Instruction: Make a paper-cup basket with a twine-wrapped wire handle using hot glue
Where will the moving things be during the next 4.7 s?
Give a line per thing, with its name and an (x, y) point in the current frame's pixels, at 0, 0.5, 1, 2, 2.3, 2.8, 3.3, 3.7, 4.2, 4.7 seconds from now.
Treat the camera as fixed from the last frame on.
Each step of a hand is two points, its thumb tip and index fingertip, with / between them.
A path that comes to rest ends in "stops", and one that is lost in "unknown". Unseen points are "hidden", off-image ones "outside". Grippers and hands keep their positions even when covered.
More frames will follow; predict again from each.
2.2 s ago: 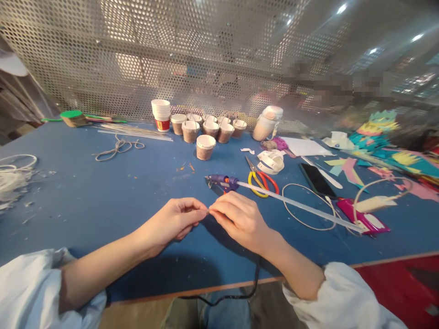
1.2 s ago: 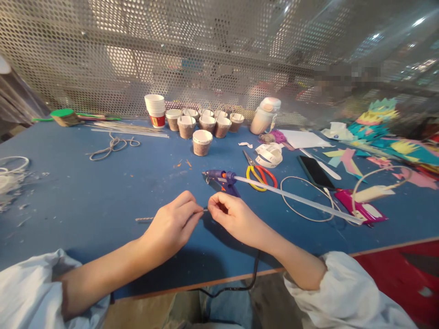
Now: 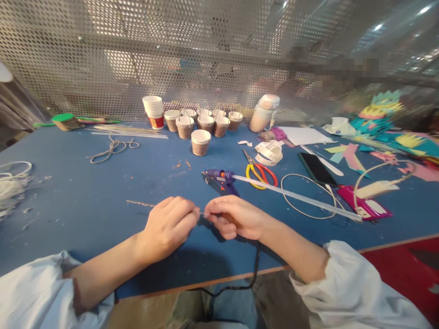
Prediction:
twine-wrapped wire: (148, 205) (147, 212) (152, 206) (150, 200) (144, 211) (147, 216) (149, 209) (144, 210) stops
left hand: (195, 213)/(194, 220) (194, 210)/(196, 215) (195, 210)/(203, 208) (192, 206)/(196, 210) (193, 205)/(196, 207) (197, 209)/(201, 208) (199, 213)/(202, 211) (196, 207)/(200, 207) (197, 208)/(201, 209) (196, 211)/(199, 212)
right hand: (208, 210)/(209, 216) (204, 211)/(203, 217) (206, 205)/(208, 213) (204, 200)/(212, 217) (211, 208)/(209, 206) (209, 205)/(209, 210) (205, 206)/(213, 212) (216, 210)/(206, 209) (207, 207)/(206, 210) (206, 209)/(214, 215)

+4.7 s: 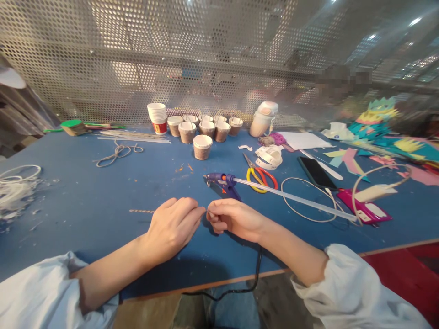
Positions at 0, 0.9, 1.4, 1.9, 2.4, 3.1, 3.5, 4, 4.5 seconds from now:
twine-wrapped wire: (149, 211) (145, 207) (195, 205) (258, 199) (297, 180) (245, 171) (259, 177) (251, 198) (224, 175)
twine-wrapped paper cup: (202, 148) (202, 148) (202, 148) (203, 148) (180, 157) (201, 195) (200, 197) (202, 210) (206, 205)
purple hot glue gun: (223, 181) (223, 181) (223, 181) (223, 181) (223, 181) (232, 169) (228, 171) stops
left hand: (199, 213)/(201, 214) (194, 204)/(199, 205) (232, 259)/(255, 257) (198, 144)/(201, 143) (178, 159)/(178, 160) (201, 213)/(198, 212) (209, 208)/(205, 207) (199, 218)/(203, 199) (206, 216)/(196, 185)
right hand: (208, 210)/(216, 216) (208, 199)/(207, 206) (211, 232)/(201, 229) (248, 235)/(242, 222) (304, 172)/(294, 170) (228, 177)/(231, 172) (260, 186)/(257, 179) (270, 193)/(249, 199) (224, 168)/(214, 174)

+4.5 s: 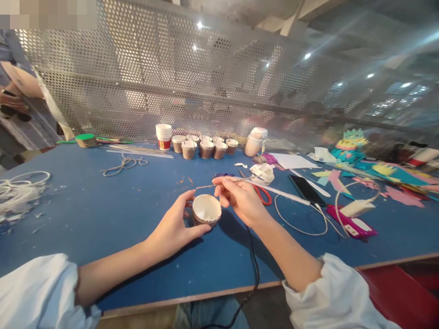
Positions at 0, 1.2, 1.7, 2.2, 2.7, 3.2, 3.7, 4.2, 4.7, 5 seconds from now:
twine-wrapped wire: (223, 184) (212, 185) (204, 185) (203, 185) (201, 186) (203, 184) (203, 185) (203, 183) stops
left hand: (205, 223)/(197, 193) (191, 196)/(191, 202) (176, 188)/(180, 185) (174, 188)/(179, 184) (177, 185)/(179, 185) (179, 186)/(182, 185) (180, 187)/(185, 189) (185, 188)/(186, 191) (187, 189)/(187, 191) (189, 192)/(187, 193)
right hand: (223, 177)/(214, 182) (241, 181)/(231, 173) (229, 186)/(228, 186) (230, 187)/(226, 188) (225, 190)/(221, 190) (228, 190)/(222, 191) (226, 194)/(220, 195) (225, 196)/(220, 197) (227, 193)/(222, 194) (222, 196)/(218, 196)

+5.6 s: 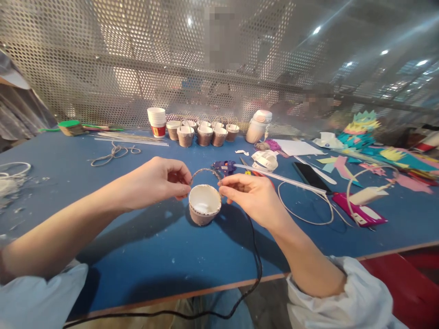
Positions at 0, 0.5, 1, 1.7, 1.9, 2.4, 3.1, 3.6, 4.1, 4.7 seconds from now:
twine-wrapped wire: (205, 169) (206, 170) (207, 173) (205, 179) (204, 178) (204, 175) (214, 201) (222, 197) (227, 194) (226, 191)
twine-wrapped paper cup: (204, 205) (204, 205) (204, 205) (204, 205) (204, 205) (204, 204) (212, 210) stops
left hand: (190, 190)/(189, 189) (193, 191)/(192, 190) (198, 191)/(195, 192) (192, 194)/(194, 197) (192, 196)/(195, 198) (201, 218)/(210, 187) (216, 225)/(209, 196) (218, 231)/(205, 197) (212, 228)/(210, 192) (212, 226)/(212, 191)
right hand: (219, 188)/(218, 187) (216, 188)/(215, 186) (216, 190)/(216, 189) (216, 191)/(216, 194) (215, 191)/(215, 192) (216, 190)/(217, 193) (219, 189)/(217, 192) (217, 189)/(213, 193) (217, 190)/(212, 194) (213, 190)/(209, 192)

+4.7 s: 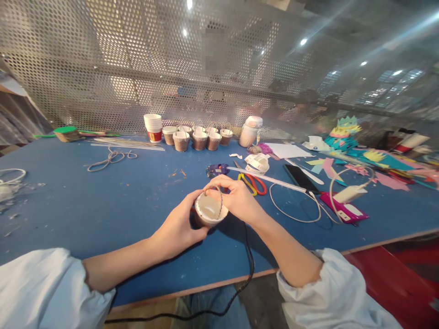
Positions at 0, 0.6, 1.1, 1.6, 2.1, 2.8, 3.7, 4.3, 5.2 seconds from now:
twine-wrapped wire: (219, 192) (191, 166) (192, 169) (192, 169) (196, 176) (202, 180) (200, 184) stops
twine-wrapped paper cup: (209, 210) (192, 186) (194, 189) (194, 191) (197, 193) (202, 194) (199, 195) (196, 199) (198, 195)
left hand: (207, 225)/(206, 193) (196, 199)/(185, 174) (200, 202)/(190, 178) (200, 203)/(192, 179) (201, 210)/(195, 184) (197, 206)/(194, 183) (199, 209)/(191, 188) (199, 213)/(189, 188) (191, 182)/(196, 178)
right hand: (207, 191)/(204, 193) (206, 194)/(204, 176) (196, 197)/(200, 180) (212, 180)/(202, 177) (198, 204)/(200, 180) (197, 211)/(198, 183) (213, 204)/(198, 180) (202, 216)/(195, 181) unknown

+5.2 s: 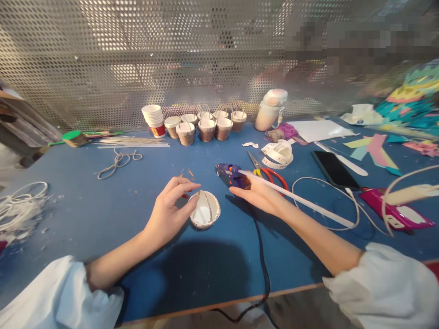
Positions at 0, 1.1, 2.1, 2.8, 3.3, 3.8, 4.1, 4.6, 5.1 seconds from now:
twine-wrapped wire: (205, 197) (191, 208) (188, 205) (185, 205) (184, 206) (182, 210) (181, 211) (180, 215) (180, 216)
purple hot glue gun: hidden (239, 202) (227, 223) (230, 215) (229, 214) (232, 211) (233, 210) (232, 213) (232, 214)
left hand: (196, 196)/(201, 189) (194, 199)/(198, 197) (194, 200)/(197, 197) (190, 199)/(195, 198) (190, 201)/(195, 199) (191, 200)/(194, 204) (190, 203)/(193, 206) (192, 205)/(195, 208) (191, 207)/(196, 208)

